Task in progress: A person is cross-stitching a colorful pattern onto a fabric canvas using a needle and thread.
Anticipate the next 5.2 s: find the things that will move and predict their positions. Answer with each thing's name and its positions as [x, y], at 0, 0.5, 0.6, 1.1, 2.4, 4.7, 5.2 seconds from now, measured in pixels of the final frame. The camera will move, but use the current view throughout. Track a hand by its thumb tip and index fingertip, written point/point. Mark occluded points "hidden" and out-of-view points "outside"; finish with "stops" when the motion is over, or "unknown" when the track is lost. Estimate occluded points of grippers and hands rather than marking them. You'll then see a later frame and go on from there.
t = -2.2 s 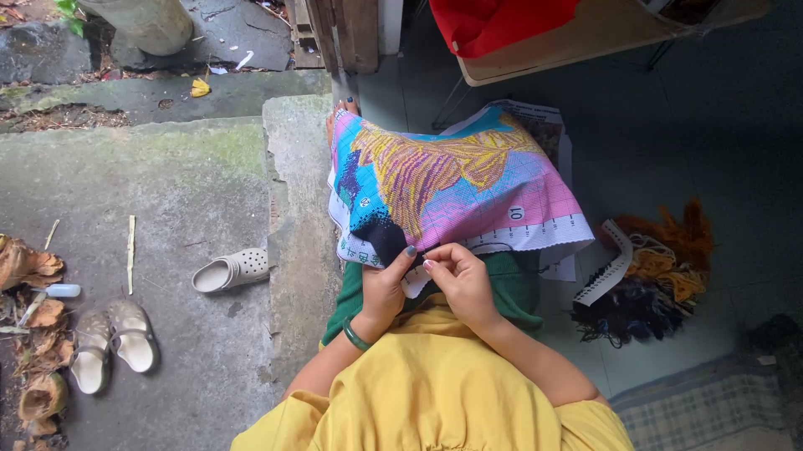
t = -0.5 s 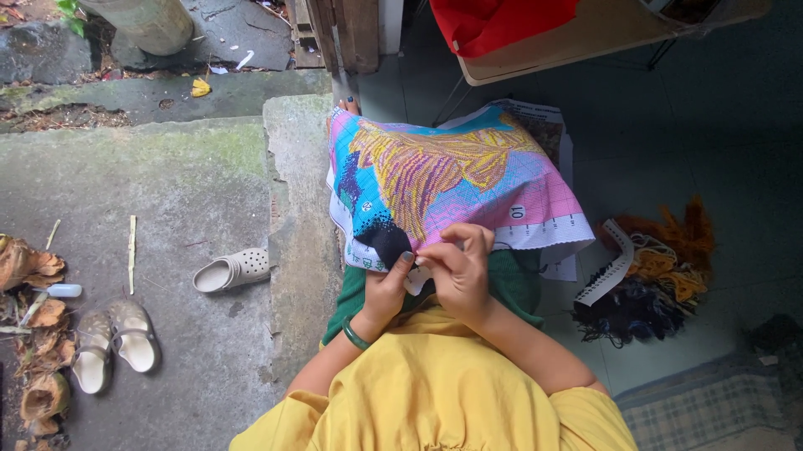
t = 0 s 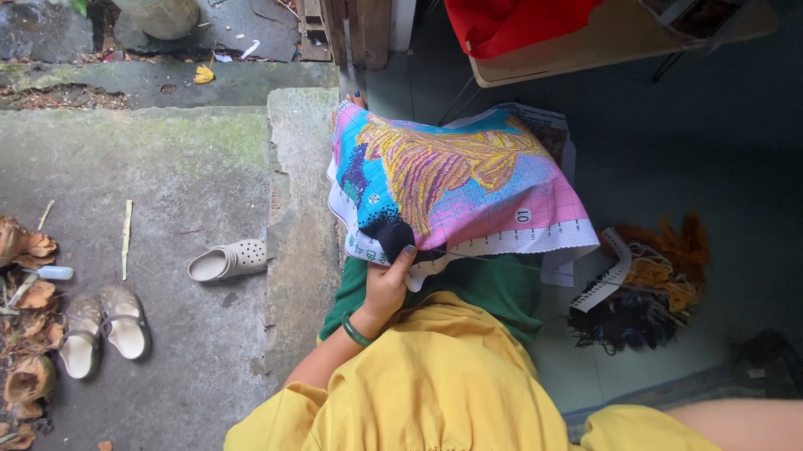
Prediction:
needle with black thread: [561, 237] [696, 219] [723, 215] [421, 265] [428, 255] hidden [457, 267]
left hand: [411, 244]/[411, 228] [412, 242]/[406, 217] [412, 241]/[404, 216] [412, 247]/[398, 223] [428, 244]/[410, 221] [428, 250]/[410, 221] [422, 252]/[411, 225]

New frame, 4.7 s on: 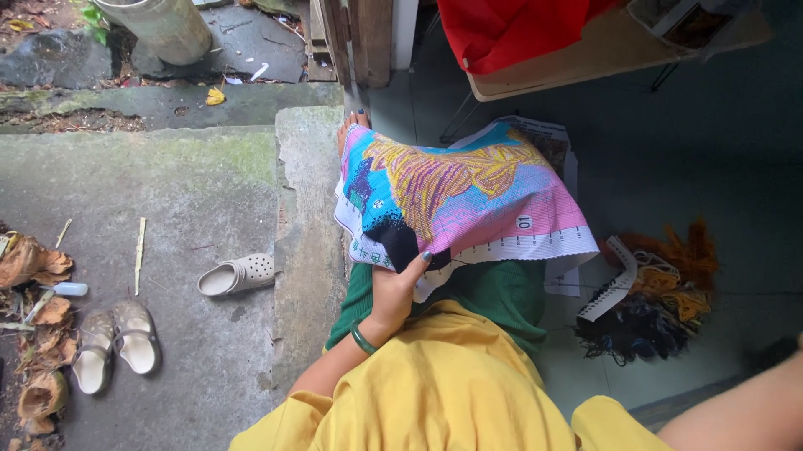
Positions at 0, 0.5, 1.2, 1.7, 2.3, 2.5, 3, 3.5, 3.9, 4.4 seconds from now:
needle with black thread: hidden [458, 273] [436, 259] [425, 270] [439, 270] [437, 269] [428, 266] stops
right hand: [802, 278]/[793, 267] [470, 281]/[460, 278] [440, 268]/[436, 262] [429, 272]/[426, 273] [449, 271]/[442, 271] [448, 271]/[441, 269] [432, 271]/[431, 266] stops

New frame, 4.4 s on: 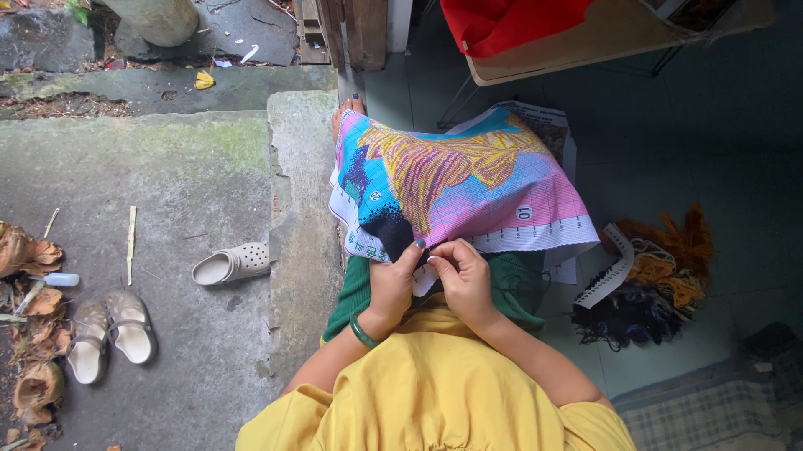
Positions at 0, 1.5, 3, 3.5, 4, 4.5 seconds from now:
needle with black thread: [427, 254] [427, 247] hidden [424, 275] [427, 259] [429, 258]
left hand: [424, 242]/[407, 223] [428, 258]/[415, 231] [431, 257]/[415, 228] [424, 253]/[413, 226] stops
right hand: [429, 257]/[429, 260] [430, 250]/[424, 233] [763, 244]/[754, 234] [434, 283]/[428, 278] [433, 263]/[429, 258] [433, 261]/[430, 258]

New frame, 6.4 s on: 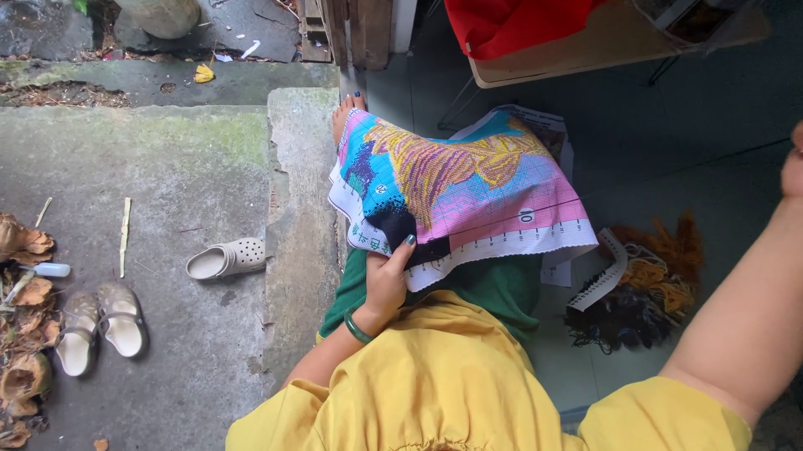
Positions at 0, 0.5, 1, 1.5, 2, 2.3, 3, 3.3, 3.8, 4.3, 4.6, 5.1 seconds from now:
needle with black thread: hidden hidden [636, 208] [426, 258] [425, 258] [426, 256] [426, 256] [427, 256] [431, 255] [437, 265] stops
left hand: [410, 236]/[406, 216] [410, 236]/[405, 218] [409, 243]/[400, 215] [419, 250]/[405, 226] [419, 251]/[408, 226] [422, 252]/[411, 229] [425, 245]/[407, 224] [428, 246]/[410, 223] [416, 253]/[406, 227] stops

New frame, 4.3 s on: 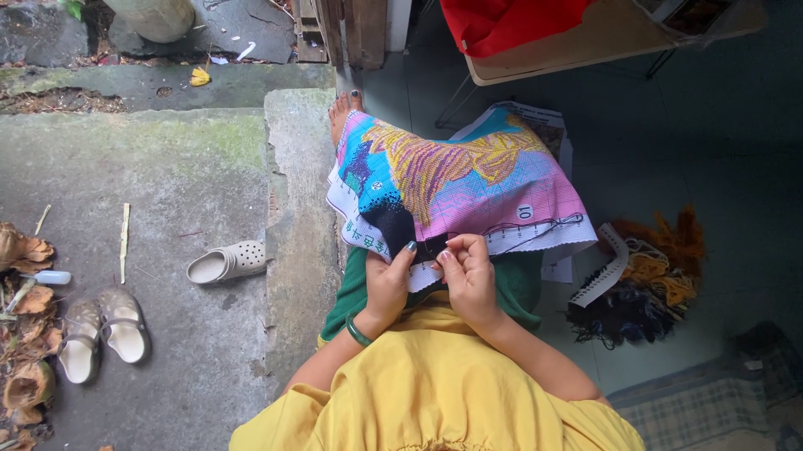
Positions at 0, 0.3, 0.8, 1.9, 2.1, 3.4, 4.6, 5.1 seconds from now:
right hand: [447, 254]/[449, 244] [447, 256]/[447, 246] [437, 262]/[446, 247] [790, 118]/[764, 134] [779, 118]/[747, 126] [431, 254]/[438, 250] [434, 253]/[435, 247] [439, 269]/[440, 260]

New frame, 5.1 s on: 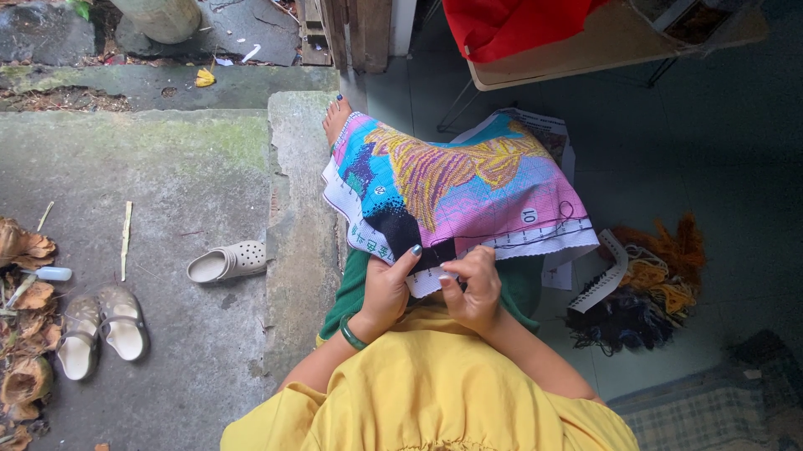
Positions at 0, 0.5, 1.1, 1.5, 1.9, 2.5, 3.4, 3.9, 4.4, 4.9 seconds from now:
left hand: [418, 248]/[408, 226] [422, 249]/[410, 227] [422, 254]/[414, 231] [426, 260]/[415, 235] [431, 249]/[417, 224] [436, 250]/[425, 228] [430, 240]/[415, 223] [427, 240]/[412, 223] [433, 250]/[416, 228] [432, 246]/[415, 226]
right hand: [441, 270]/[443, 261] [438, 254]/[467, 222] [436, 249]/[472, 216] [437, 247]/[474, 215] [434, 253]/[477, 218] [428, 260]/[477, 226] [437, 269]/[437, 262] stops

